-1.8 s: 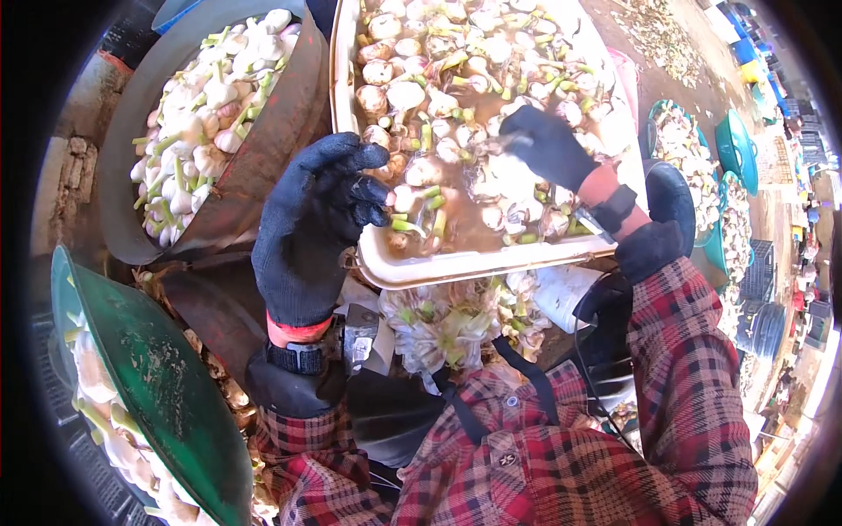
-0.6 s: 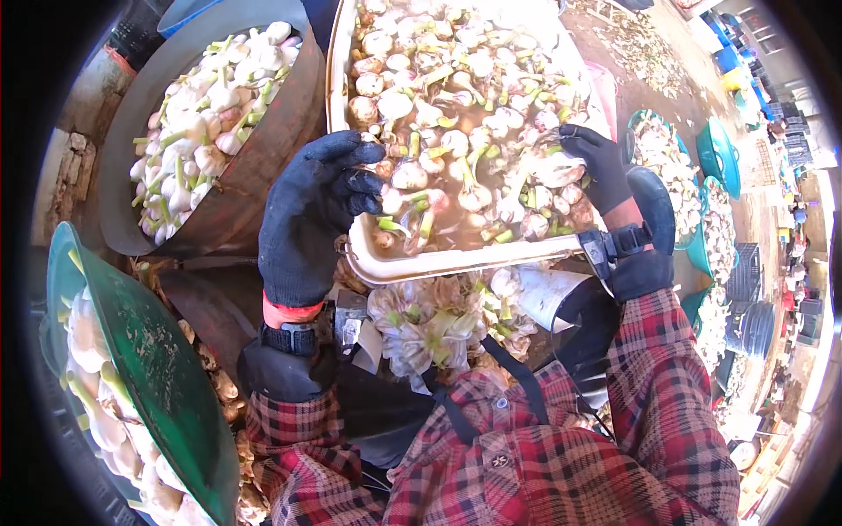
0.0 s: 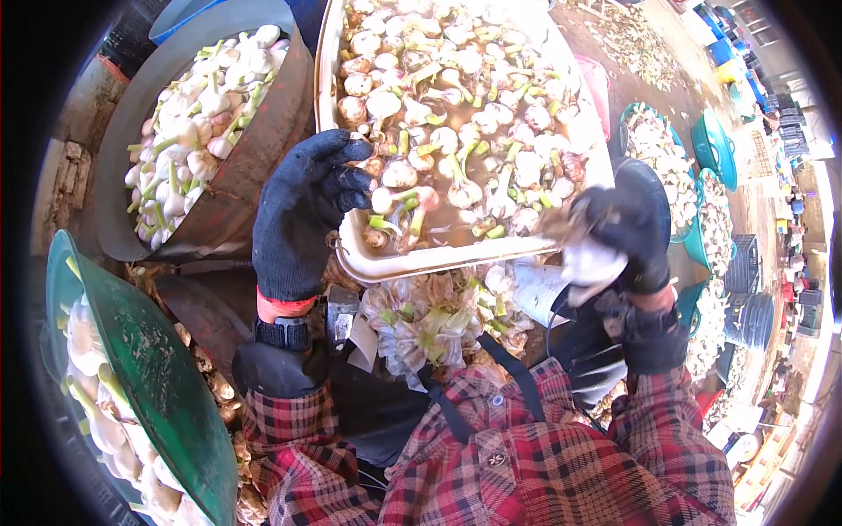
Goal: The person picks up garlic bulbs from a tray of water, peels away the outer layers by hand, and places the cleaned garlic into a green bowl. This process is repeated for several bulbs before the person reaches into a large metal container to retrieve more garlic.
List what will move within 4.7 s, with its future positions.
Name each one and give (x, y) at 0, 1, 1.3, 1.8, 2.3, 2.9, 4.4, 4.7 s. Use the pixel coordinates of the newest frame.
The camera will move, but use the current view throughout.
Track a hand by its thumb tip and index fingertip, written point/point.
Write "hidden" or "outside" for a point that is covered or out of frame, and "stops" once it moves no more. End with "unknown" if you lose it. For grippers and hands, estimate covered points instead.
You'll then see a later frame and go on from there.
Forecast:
large garlic bulb with green stem: hidden hidden (388, 119) (435, 100) (418, 162) (413, 183) (436, 220) (443, 230)
left hand: (286, 164)/(342, 133) (290, 160)/(343, 146) (298, 176)/(345, 164) (378, 157)/(402, 157) (420, 177)/(402, 148) (423, 202)/(402, 163) (442, 220)/(428, 189) (455, 255)/(436, 204)
right hand: (593, 228)/(584, 216) (384, 180)/(374, 143) (411, 115)/(408, 112) (456, 113)/(462, 113) (465, 157)/(467, 134) (442, 184)/(445, 178) (462, 211)/(467, 206) (465, 210)/(469, 207)

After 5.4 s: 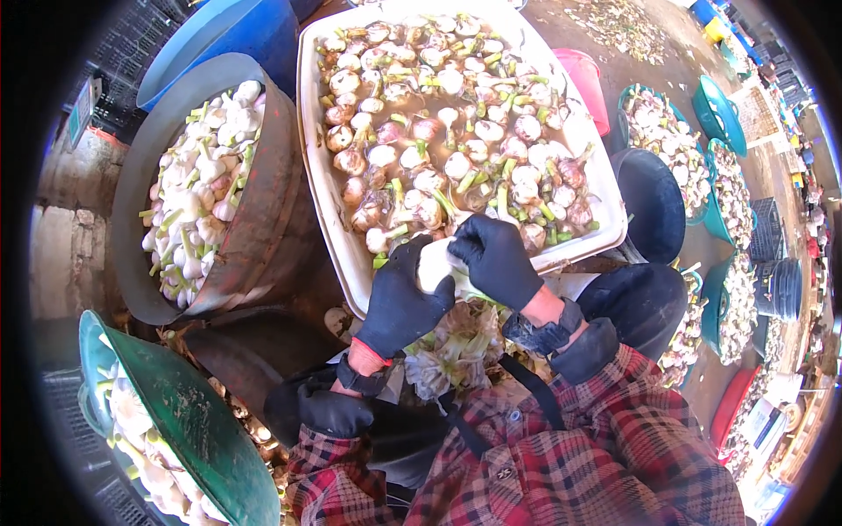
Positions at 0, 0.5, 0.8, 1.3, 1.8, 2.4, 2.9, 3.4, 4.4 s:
large garlic bulb with green stem: (441, 266) (438, 273) (454, 254) (422, 281) (351, 262) (385, 295) (406, 288) (437, 309) hidden
large garlic bulb with long stem: hidden hidden hidden hidden hidden hidden (452, 96) (427, 205) (420, 216)
white garlic peel: hidden hidden (488, 274) (439, 305) (470, 334) hidden hidden hidden hidden
left hand: (449, 279)/(431, 242) (443, 288)/(426, 238) (432, 291)/(448, 240) (374, 235)/(397, 255) (254, 217)/(272, 227) (321, 229)/(348, 238) (374, 221)/(386, 205) (402, 216)/(417, 203) (427, 233)/(396, 211)
right hand: (451, 244)/(460, 243) (450, 234)/(454, 242) (478, 219)/(483, 224) (439, 257)/(447, 258) (488, 318)/(495, 312) (434, 125)/(434, 103) (466, 93)/(462, 89) (468, 191)/(462, 172) (456, 214)/(460, 205)

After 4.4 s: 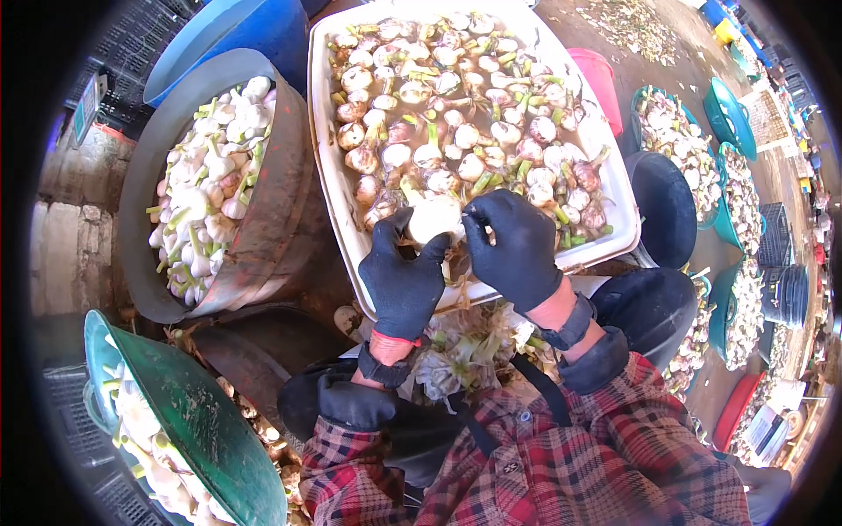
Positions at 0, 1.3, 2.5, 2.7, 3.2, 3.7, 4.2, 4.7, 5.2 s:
large garlic bulb with long stem: (435, 220) (444, 227) (462, 248) (479, 255) (492, 259) (504, 278) (508, 262) (485, 264) (487, 261)
white garlic peel: hidden hidden hidden hidden hidden (541, 331) (555, 333) (538, 305) (533, 258)
left hand: (442, 237)/(410, 213) (457, 240)/(423, 209) (472, 271)/(444, 221) (489, 285)/(469, 225) (505, 290)/(490, 235) (517, 316)/(511, 247) (518, 288)/(497, 235) (496, 282)/(491, 252) (502, 276)/(488, 246)
right hand: (472, 219)/(477, 209) (481, 230)/(487, 228) (497, 265)/(502, 256) (543, 274)/(544, 265) (530, 272)/(528, 257) (529, 258)/(536, 253) (539, 263)/(551, 258) (532, 230)/(530, 234) (547, 225)/(540, 228)

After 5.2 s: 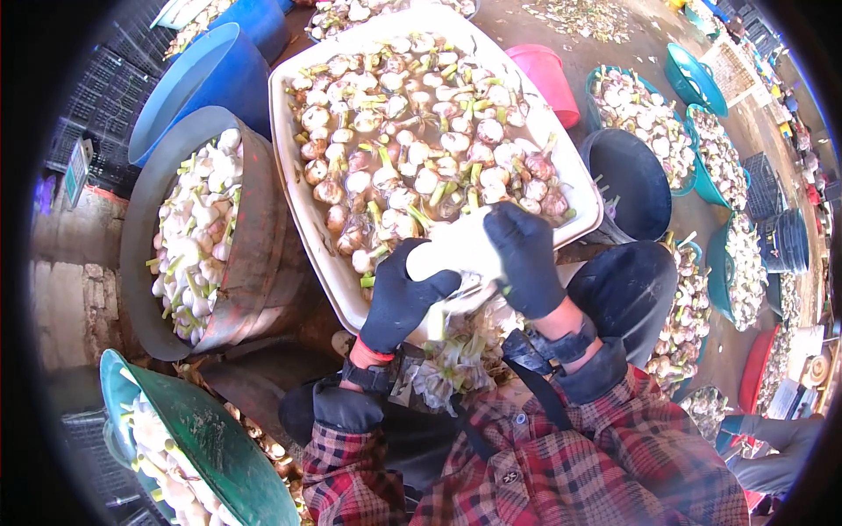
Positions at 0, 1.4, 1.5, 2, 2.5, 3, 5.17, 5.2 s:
large garlic bulb with green stem: hidden (455, 334) (441, 336) (352, 459) hidden hidden hidden hidden
large garlic bulb with long stem: (435, 263) (411, 264) (397, 265) (82, 261) hidden hidden hidden hidden
left hand: (452, 274)/(438, 249) (393, 278)/(429, 251) (382, 282)/(418, 254) (168, 332)/(97, 206) unknown
right hand: (483, 219)/(482, 223) (507, 235)/(510, 229) (504, 249)/(500, 236) (508, 259)/(503, 249) (507, 282)/(503, 274) (453, 245)/(428, 225) (412, 238)/(411, 213) (412, 239)/(410, 214)

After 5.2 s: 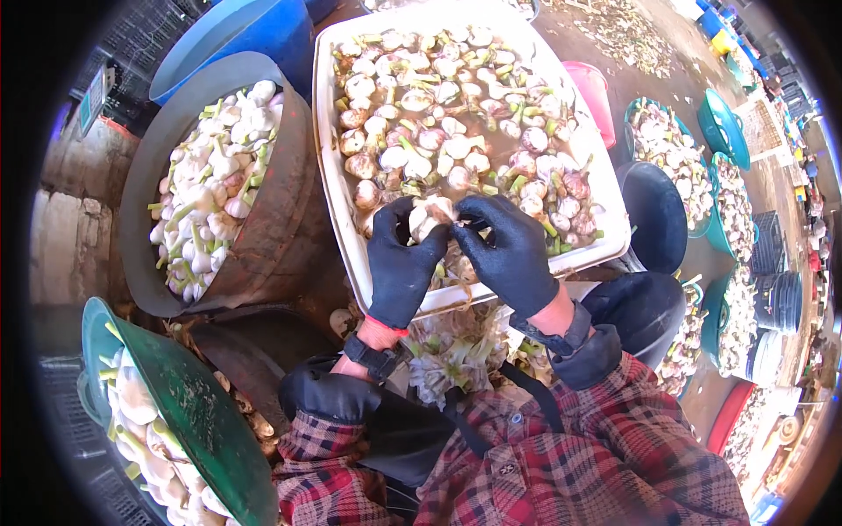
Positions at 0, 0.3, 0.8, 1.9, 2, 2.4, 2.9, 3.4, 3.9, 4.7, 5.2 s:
medium garlic bulb: (430, 218) (438, 225) (436, 216) (455, 234) (456, 236) (458, 244) (459, 243) (461, 251) (467, 266) (477, 281) (204, 174)
white garlic peel: hidden hidden hidden hidden hidden hidden (523, 245) hidden hidden (502, 241) (493, 310)
left hand: (441, 229)/(420, 204) (450, 236)/(434, 206) (431, 225)/(426, 198) (460, 254)/(456, 210) (459, 254)/(457, 213) (455, 262)/(460, 221) (447, 249)/(455, 209) (476, 267)/(464, 226) (474, 281)/(468, 241) (483, 301)/(495, 259) (178, 213)/(236, 140)
right hand: (460, 233)/(464, 207) (464, 233)/(464, 215) (480, 308)/(470, 294) (484, 243)/(489, 241) (486, 244)/(491, 243) (482, 252)/(490, 250) (526, 238)/(516, 222) (488, 254)/(489, 246) (486, 250)/(494, 249) (504, 246)/(507, 255) (505, 305)/(507, 288)

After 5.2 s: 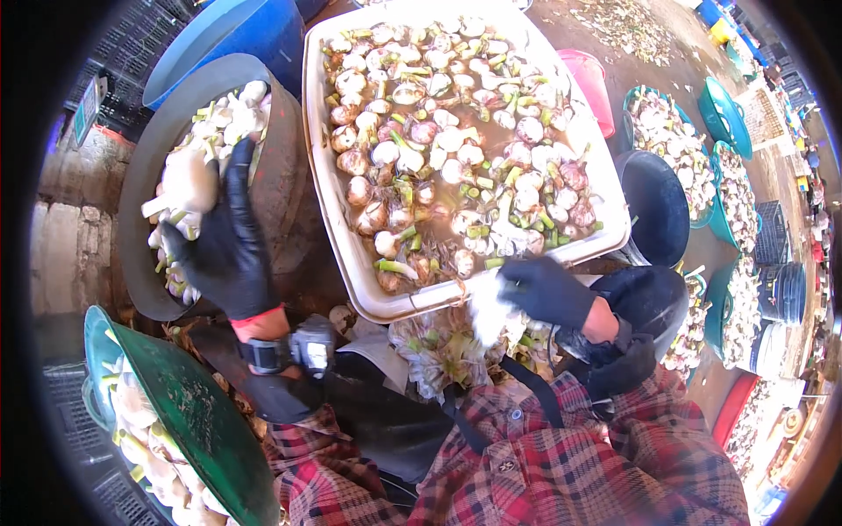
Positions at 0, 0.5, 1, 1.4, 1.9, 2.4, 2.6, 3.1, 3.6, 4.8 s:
small garlic bulb: hidden (452, 143) (417, 203) (422, 213) (444, 232) (444, 231) (447, 244) (454, 249) (461, 269) hidden
white garlic peel: hidden hidden hidden hidden hidden (482, 264) (480, 270) (477, 284) (484, 242) hidden
left hand: (164, 222)/(219, 145) (373, 193)/(399, 180) (419, 214)/(404, 189) (431, 229)/(411, 202) (429, 237)/(433, 204) (446, 232)/(446, 212) (457, 259)/(452, 243) (463, 262)/(449, 221) (463, 279)/(473, 240) (424, 216)/(430, 195)
right hand: (501, 301)/(503, 283) (462, 139)/(462, 129) (456, 202)/(453, 182) (447, 213)/(453, 212) (492, 216)/(495, 213) (470, 233)/(468, 222) (472, 242)/(473, 235) (471, 244)/(474, 239) (493, 227)/(494, 228) (471, 220)/(457, 199)

